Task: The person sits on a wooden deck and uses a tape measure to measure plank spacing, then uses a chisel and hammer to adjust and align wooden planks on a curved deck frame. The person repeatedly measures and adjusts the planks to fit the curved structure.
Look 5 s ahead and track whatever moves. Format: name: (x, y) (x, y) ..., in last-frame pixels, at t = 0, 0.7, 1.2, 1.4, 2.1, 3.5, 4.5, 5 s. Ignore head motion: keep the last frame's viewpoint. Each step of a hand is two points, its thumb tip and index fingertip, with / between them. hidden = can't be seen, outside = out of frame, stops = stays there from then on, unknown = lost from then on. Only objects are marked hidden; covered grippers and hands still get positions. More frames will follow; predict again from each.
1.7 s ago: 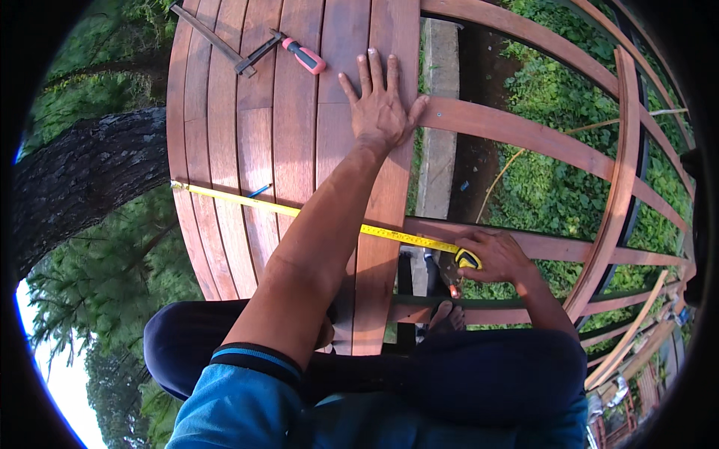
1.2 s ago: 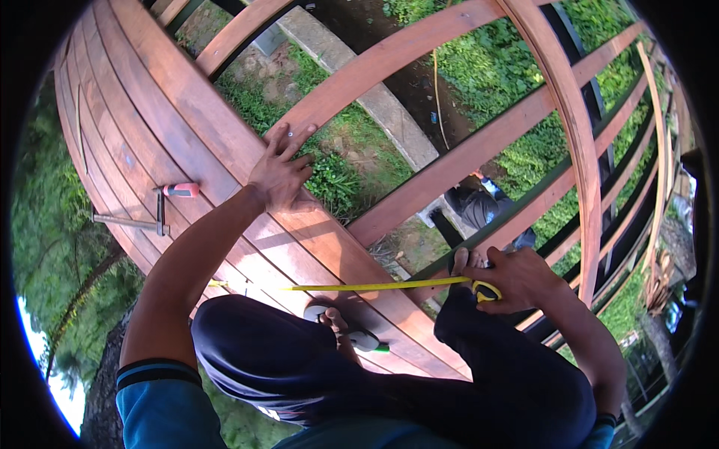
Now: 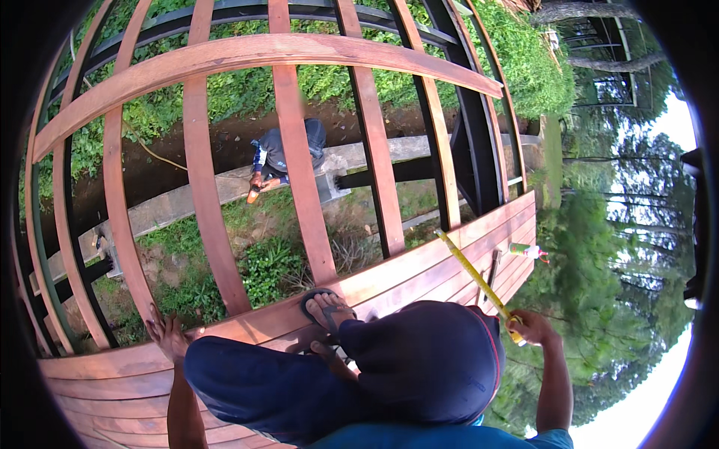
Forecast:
yellow tape measure: (516, 331) (515, 343) (474, 347) (456, 349) (478, 314) (460, 341) (393, 391) (388, 385)
right hand: (507, 324)/(511, 315) (504, 339)/(511, 343) (449, 364)/(456, 359) (445, 353)/(456, 346) (456, 310)/(476, 302) (443, 334)/(463, 323) (377, 404)/(397, 376) (370, 398)/(392, 371)

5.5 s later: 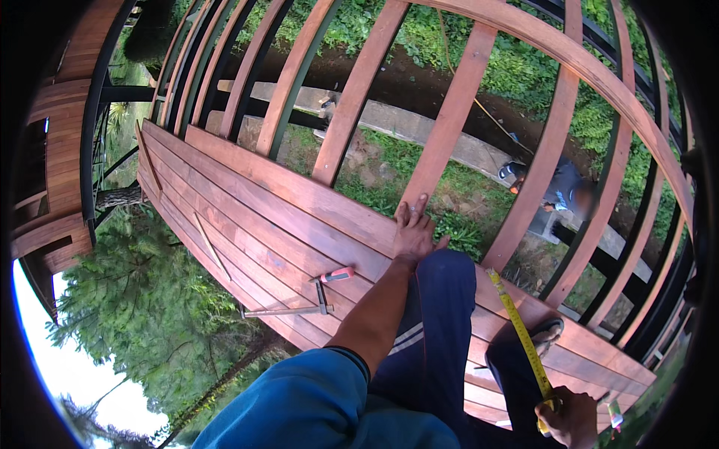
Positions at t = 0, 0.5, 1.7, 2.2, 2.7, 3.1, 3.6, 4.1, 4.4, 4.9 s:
yellow tape measure: (548, 414) (552, 413) (539, 407) (535, 405) hidden hidden hidden hidden hidden hidden
left hand: (446, 238)/(427, 227) (446, 237)/(428, 223) (429, 229)/(415, 218) (423, 226)/(410, 213) (439, 235)/(425, 221) (446, 224)/(445, 211) (465, 315)/(477, 290) (473, 301)/(476, 276) (472, 302)/(473, 279) unknown
right hand: (540, 408)/(551, 397) (540, 406)/(557, 397) (528, 413)/(548, 403) (527, 410)/(546, 405) (549, 387)/(568, 370) (565, 327)/(579, 314) (574, 294)/(582, 282) (568, 287)/(570, 281) (567, 290)/(570, 283) (574, 317)/(585, 300)

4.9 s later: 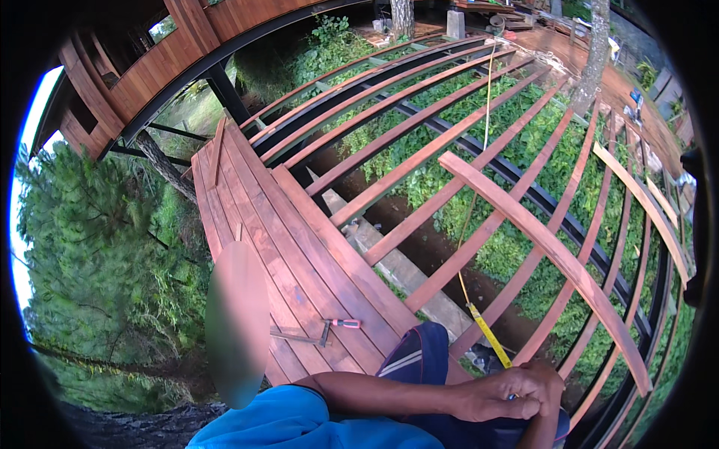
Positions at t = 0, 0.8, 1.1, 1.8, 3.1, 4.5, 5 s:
left hand: (528, 404)/(518, 416) (459, 411)/(468, 377) (434, 393)/(435, 363) (433, 380)/(433, 362) (421, 377)/(427, 362) outside (385, 361)/(471, 378)
right hand: (511, 372)/(518, 374) (517, 360)/(526, 360) (517, 365)/(527, 366) (521, 362)/(528, 361) (511, 371)/(523, 371) (527, 372)/(531, 375) (528, 370)/(538, 370)

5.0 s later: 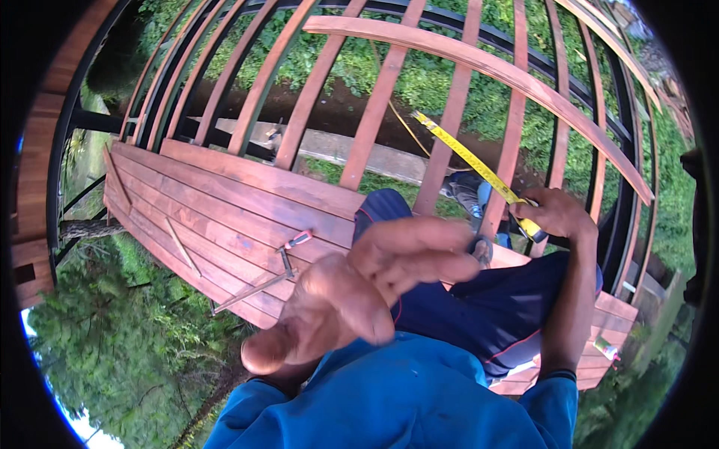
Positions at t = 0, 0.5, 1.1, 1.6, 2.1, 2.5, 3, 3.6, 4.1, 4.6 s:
yellow tape measure: (528, 223) (519, 230) (520, 233) (524, 235) (521, 243) (498, 243) (319, 269) (298, 271) (288, 273) (288, 274)
metal bar clamp with red handle: (288, 269) (288, 269) (288, 269) (289, 269) (314, 317) (309, 322) stops
left hand: (234, 348)/(382, 329) (380, 268)/(371, 243) (353, 255)/(340, 242) (313, 269)/(299, 257) (327, 326)/(324, 318) (323, 259)/(316, 260) (287, 248)/(303, 251) (281, 246)/(281, 254) (275, 242)/(274, 255) (276, 244)/(275, 256)
right hand: (514, 209)/(526, 203) (502, 219)/(511, 209) (505, 221)/(516, 215) (511, 223)/(521, 217) (510, 233)/(522, 229) (482, 237)/(487, 224) (343, 264)/(351, 243) (440, 243)/(436, 230) (418, 255)/(422, 252) (418, 253)/(417, 250)

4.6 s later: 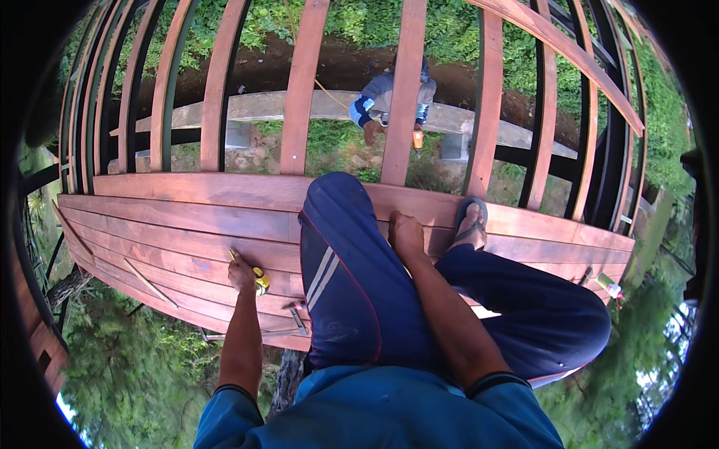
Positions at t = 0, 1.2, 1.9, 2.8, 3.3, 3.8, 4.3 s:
blue pencil: (392, 233) (412, 222) hidden hidden (394, 226) stops
left hand: (236, 251)/(240, 261) (228, 225)/(220, 238) unknown
right hand: (396, 226)/(394, 222) (404, 236)/(414, 222) (526, 159)/(506, 118) (501, 166)/(493, 155) (508, 197)/(504, 163) stops

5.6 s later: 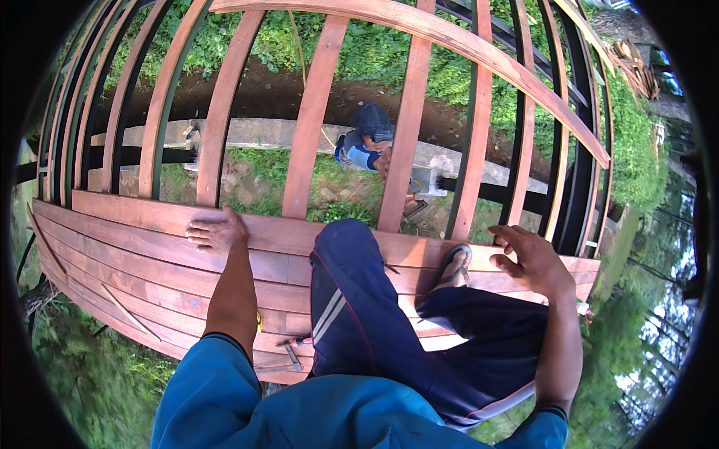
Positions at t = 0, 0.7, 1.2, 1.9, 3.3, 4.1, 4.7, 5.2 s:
right hand: (494, 260)/(494, 230) (437, 304)/(443, 275) (440, 311)/(437, 284) (446, 304)/(442, 279) (439, 310)/(439, 285) (436, 293)/(434, 269) (446, 290)/(443, 264) (446, 285)/(448, 258)

